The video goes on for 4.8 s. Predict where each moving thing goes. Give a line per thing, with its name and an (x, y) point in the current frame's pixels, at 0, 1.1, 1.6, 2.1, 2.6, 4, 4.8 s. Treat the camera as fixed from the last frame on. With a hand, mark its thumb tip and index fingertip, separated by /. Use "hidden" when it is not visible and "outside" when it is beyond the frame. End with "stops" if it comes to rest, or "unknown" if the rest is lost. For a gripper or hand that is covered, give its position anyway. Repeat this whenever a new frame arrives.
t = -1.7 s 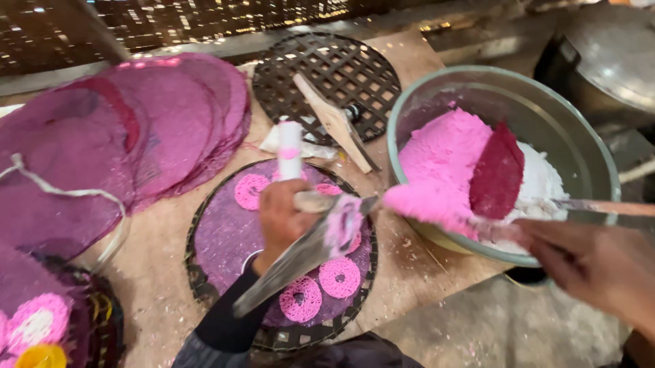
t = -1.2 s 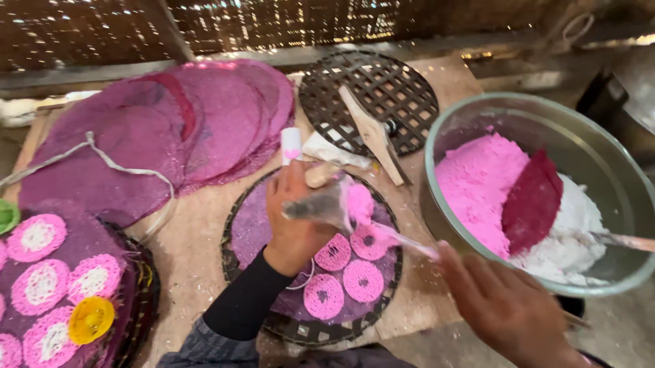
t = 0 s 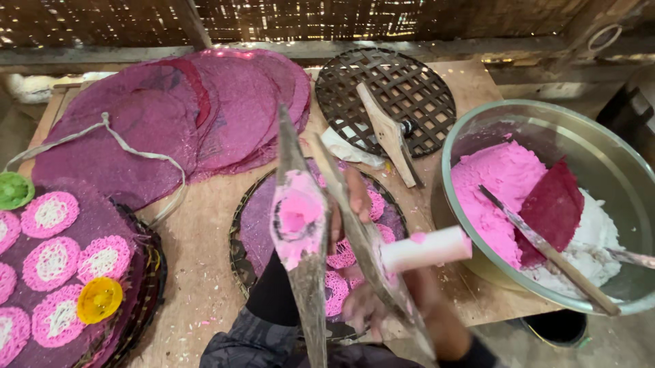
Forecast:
dark wooden press barrel with red nozzle: (299, 220) (322, 247) (329, 264) (301, 265) (297, 281) (319, 264) (225, 272)
wooden plunger with white, pink-tipped piston: (377, 261) (417, 219) (356, 244) (317, 243) (310, 264) (332, 250) (228, 244)
left hand: (353, 201)/(335, 184) (354, 260)/(336, 230) (361, 284)/(345, 256) (166, 233)/(222, 203) (197, 238)/(215, 257) (188, 238)/(228, 229) (260, 255)/(242, 239)
right hand: (420, 249)/(411, 238) (417, 247)/(418, 208) (380, 297)/(383, 246) (373, 254)/(375, 279) (350, 270)/(369, 283) (362, 263)/(378, 269) (301, 290)/(293, 242)

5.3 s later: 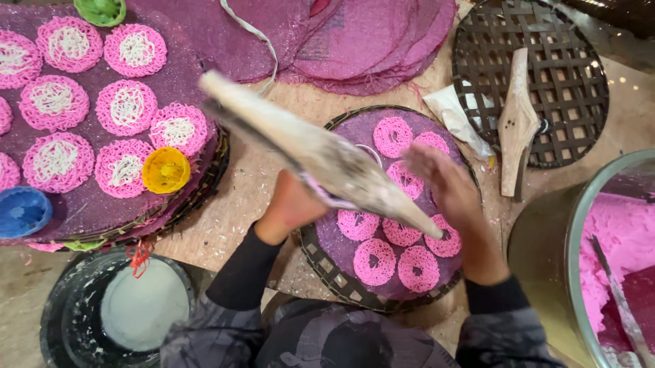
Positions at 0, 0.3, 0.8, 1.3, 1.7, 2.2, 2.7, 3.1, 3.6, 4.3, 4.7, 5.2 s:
dark wooden press barrel with red nozzle: (319, 188) (453, 190) (501, 247) (521, 166) (491, 105) (364, 258) (389, 257) (411, 257) (439, 256) (426, 252) (453, 287) (385, 260)
wooden plunger with white, pink-tipped piston: (336, 166) (488, 182) (531, 253) (550, 170) (518, 111) (351, 227) (305, 212) (363, 249) (522, 260) (606, 334) (562, 257) (475, 182)
round woven tray with purple mesh and pink dough rings: (389, 209) (389, 209) (385, 199) (376, 200) (396, 210) (406, 217) stops
left hand: (355, 192)/(346, 159) (388, 155)/(387, 125) (345, 104)/(335, 101) (284, 170)/(275, 175) (316, 258)/(308, 257) (377, 245)/(366, 189) (333, 226)/(310, 185) (385, 239)/(375, 205) (430, 250)/(440, 238) (419, 274)/(421, 252) (486, 311)/(501, 280) (415, 223)/(400, 179)
right hand: (430, 166)/(410, 152) (429, 247)/(445, 224) (458, 286)/(452, 287) (484, 208)/(484, 212) (474, 149)/(477, 150) (414, 264)/(403, 242) (394, 231)/(398, 220) (513, 242)/(503, 208) (514, 218)/(551, 195) (639, 332)/outside outside (618, 298)/(632, 297)

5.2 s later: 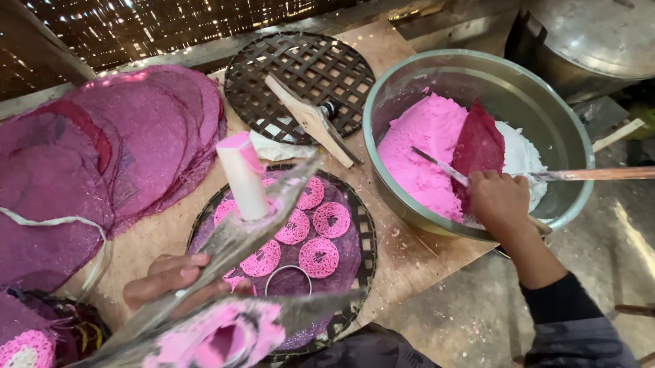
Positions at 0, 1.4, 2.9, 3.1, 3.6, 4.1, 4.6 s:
dark wooden press barrel with red nozzle: (220, 340) (316, 225) (222, 249) (199, 224) (285, 266) (290, 277) (282, 296)
wooden plunger with white, pink-tipped piston: (254, 223) (275, 183) (335, 284) (379, 247) (362, 221) (300, 249) (289, 272)
narrow spatula with pink dough residue: (473, 184) (467, 242) (480, 201) stops
left hand: (231, 289)/(184, 272) (322, 212)/(297, 200) (275, 211)/(261, 194) (246, 215)/(231, 202) (321, 270)/(304, 251) (320, 294)/(299, 263) (141, 300)/(182, 290)
right hand: (470, 189)/(477, 181) (487, 249)/(478, 228) (349, 219)/(323, 212) (391, 210)/(355, 207) (360, 265)/(357, 199) (348, 277)/(325, 266) (332, 250)/(344, 275)

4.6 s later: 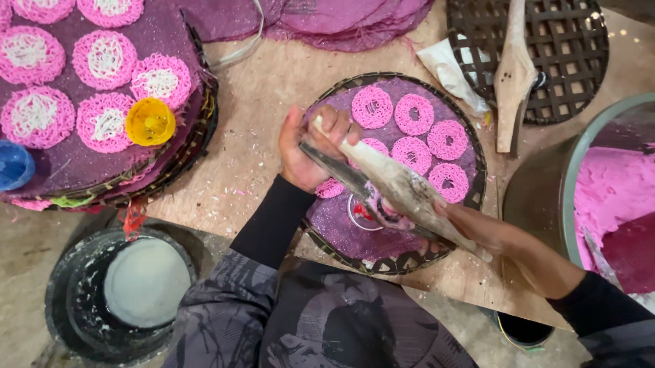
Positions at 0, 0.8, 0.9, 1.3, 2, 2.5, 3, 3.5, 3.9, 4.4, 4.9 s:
dark wooden press barrel with red nozzle: (379, 202) (386, 210) (387, 209) (366, 201) (399, 201) (315, 160) (320, 145) (342, 4) outside (343, 15) (343, 15)
wooden plunger with white, pink-tipped piston: (401, 189) (407, 199) (407, 196) (383, 191) (421, 192) (335, 136) (333, 118) outside outside outside outside
wooden press barrel with white dough residue: (530, 87) (530, 87) (530, 87) (530, 87) (530, 87) (530, 87) (530, 87) (530, 87) (530, 87) (516, 90) (444, 189)
pale wooden plunger with wooden piston: (514, 77) (514, 77) (514, 77) (514, 77) (514, 77) (514, 77) (514, 77) (514, 77) (514, 77) (528, 73) (456, 188)
white ring mold: (367, 210) (367, 210) (367, 210) (367, 210) (367, 210) (367, 210) (372, 203) (488, 244) (487, 251) stops
left hand: (287, 108)/(323, 128) (312, 127)/(312, 153) (312, 123)/(312, 151) (282, 117)/(285, 146) (346, 178)/(391, 145) (352, 162)/(338, 136) (349, 145)/(336, 123) (348, 25)/(343, 26) outside (410, 151)/(395, 89) (481, 214)/(502, 170)
right hand: (438, 201)/(419, 226) (434, 214)/(447, 237) (433, 212)/(451, 233) (409, 211)/(424, 235) (454, 224)/(449, 232) (366, 229)/(388, 179) (362, 230)/(386, 173) (472, 245)/(525, 227) (496, 146)/(531, 130) (503, 137)/(523, 124) (635, 153)/(589, 148)

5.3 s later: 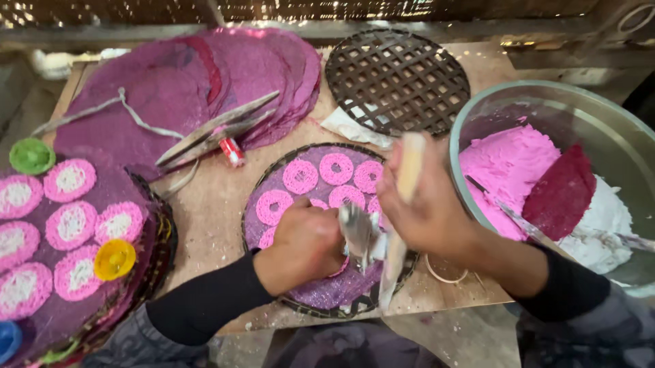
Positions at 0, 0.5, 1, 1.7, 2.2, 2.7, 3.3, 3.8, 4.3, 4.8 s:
wooden press barrel with white dough residue: (358, 233) (337, 239) (365, 257) (374, 229) (383, 212) (363, 228) (338, 253) (339, 245) (306, 244) (284, 243)
pale wooden plunger with wooden piston: (401, 220) (451, 244) (507, 180) (349, 161) (335, 160) (325, 169) (312, 175) (314, 174) (286, 179) (274, 180)
narrow spatula with pink dough residue: (527, 227) (527, 227) (527, 227) (527, 227) (527, 227) (527, 227) (527, 227) (572, 193) (533, 161) (533, 161)
dark red divider sheet: (560, 194) (560, 194) (560, 194) (560, 194) (560, 194) (560, 194) (531, 157) (562, 177) stops
left hand: (341, 248)/(343, 233) (328, 263)/(332, 248) (398, 265)/(394, 239) (392, 187)/(373, 176) (381, 184)/(360, 173) (367, 203)/(338, 189) (331, 220)/(329, 205) (322, 218)/(315, 195) (284, 200)/(289, 179) (265, 191)/(279, 192)
right hand: (386, 178)/(399, 161) (450, 228)/(461, 210) (637, 158)/(626, 163) (407, 256)/(408, 236) (411, 230)/(418, 211) (431, 235)/(430, 214) (496, 195)/(501, 168) (584, 210)/(575, 206) (589, 172)/(597, 170) (563, 205)/(562, 197)

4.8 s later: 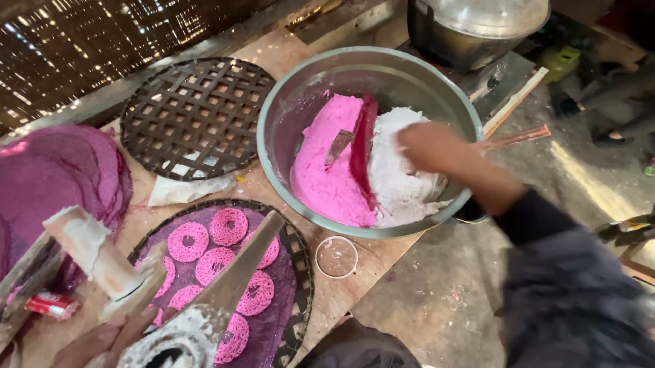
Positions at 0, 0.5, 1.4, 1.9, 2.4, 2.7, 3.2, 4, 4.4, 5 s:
wooden press barrel with white dough residue: (174, 348) (171, 339) (167, 353) (245, 313) (234, 299) (258, 251) (183, 296) (135, 302) (86, 309) (141, 311)
pale wooden plunger with wooden piston: (128, 288) (133, 275) (124, 292) (201, 247) (176, 263) (189, 227) (78, 295) (20, 336) outside (8, 356)
reddish-handled spatula with white dough residue: (501, 141) (541, 139) (517, 137) (515, 182) (535, 194) (488, 216) (276, 355) outside outside outside
left hand: (115, 314)/(138, 299) (110, 312)/(145, 298) (99, 343)/(128, 324) (203, 272)/(193, 283) (219, 269)/(177, 268) (259, 235)/(223, 232) (208, 289)/(159, 280) (148, 293)/(98, 291) (100, 289)/(58, 309) (127, 311)/(107, 325)
right hand: (405, 161)/(401, 153) (499, 149)/(498, 151) (476, 154)/(480, 152) (469, 186)/(466, 178) (513, 179)/(514, 165) (498, 189)/(493, 176) (342, 244)/(333, 236) (240, 268)/(212, 249) (251, 298)/(215, 282) (246, 291)/(179, 287)

